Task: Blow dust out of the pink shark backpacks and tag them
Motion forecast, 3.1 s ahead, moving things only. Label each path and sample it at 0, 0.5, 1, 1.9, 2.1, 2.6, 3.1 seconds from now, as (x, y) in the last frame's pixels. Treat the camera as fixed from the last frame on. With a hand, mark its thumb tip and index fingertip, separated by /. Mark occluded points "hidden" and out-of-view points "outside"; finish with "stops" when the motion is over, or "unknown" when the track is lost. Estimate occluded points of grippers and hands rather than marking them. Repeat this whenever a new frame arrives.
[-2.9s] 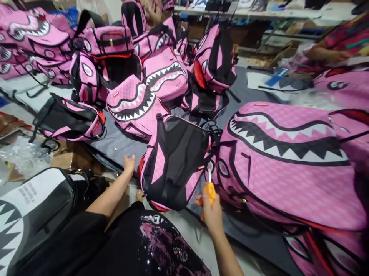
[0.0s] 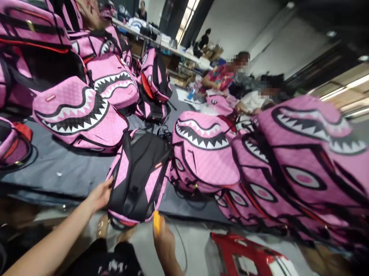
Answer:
yellow air blow gun: (157, 222) (156, 225) (155, 228) (149, 247) (149, 245) (161, 258) (150, 218)
pink shark backpack: (140, 176) (141, 169) (141, 163) (150, 166) (147, 169) (142, 164) (139, 167)

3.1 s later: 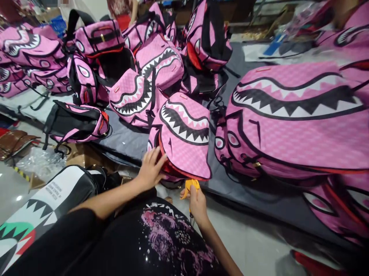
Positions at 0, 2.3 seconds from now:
yellow air blow gun: (192, 186) (195, 157)
pink shark backpack: (182, 138) (194, 117)
left hand: (164, 174)/(166, 160) (191, 110)/(185, 117)
right hand: (191, 186)/(185, 192) (199, 155)/(191, 158)

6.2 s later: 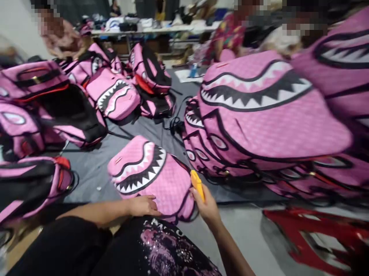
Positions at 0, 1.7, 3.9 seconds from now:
yellow air blow gun: (197, 185) (157, 155) (181, 222)
pink shark backpack: (151, 178) (148, 167) hidden
left hand: (149, 204)/(156, 208) (122, 177)/(130, 180) unknown
right hand: (191, 188)/(192, 182) (158, 161)/(163, 165) (185, 231)/(187, 223)

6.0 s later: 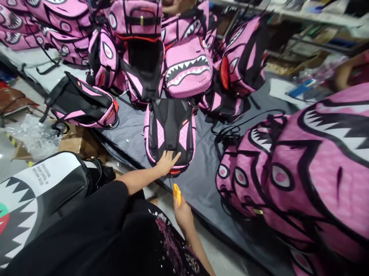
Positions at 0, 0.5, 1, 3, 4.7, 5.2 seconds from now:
yellow air blow gun: (177, 194) (191, 194) (197, 204) (209, 164) (232, 180) (256, 227)
pink shark backpack: (170, 134) (188, 131) (188, 144) (190, 130) hidden (185, 154)
left hand: (176, 164)/(182, 154) (169, 157)/(169, 153) (174, 166)/(177, 155) (202, 117)/(192, 124) unknown
right hand: (177, 200)/(177, 199) (186, 199)/(187, 190) (195, 207)/(197, 208) (202, 181)/(203, 184) (214, 178)/(223, 183) (231, 221)/(225, 226)

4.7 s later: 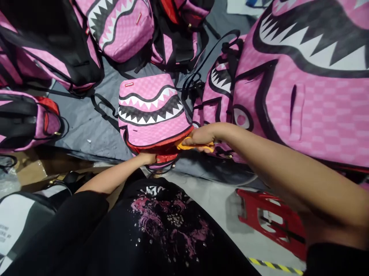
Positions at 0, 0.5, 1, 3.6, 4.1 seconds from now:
yellow air blow gun: (191, 145) (220, 181) hidden outside hidden
pink shark backpack: hidden (148, 132) hidden outside outside
right hand: (180, 145)/(190, 147) (205, 175)/(203, 180) unknown

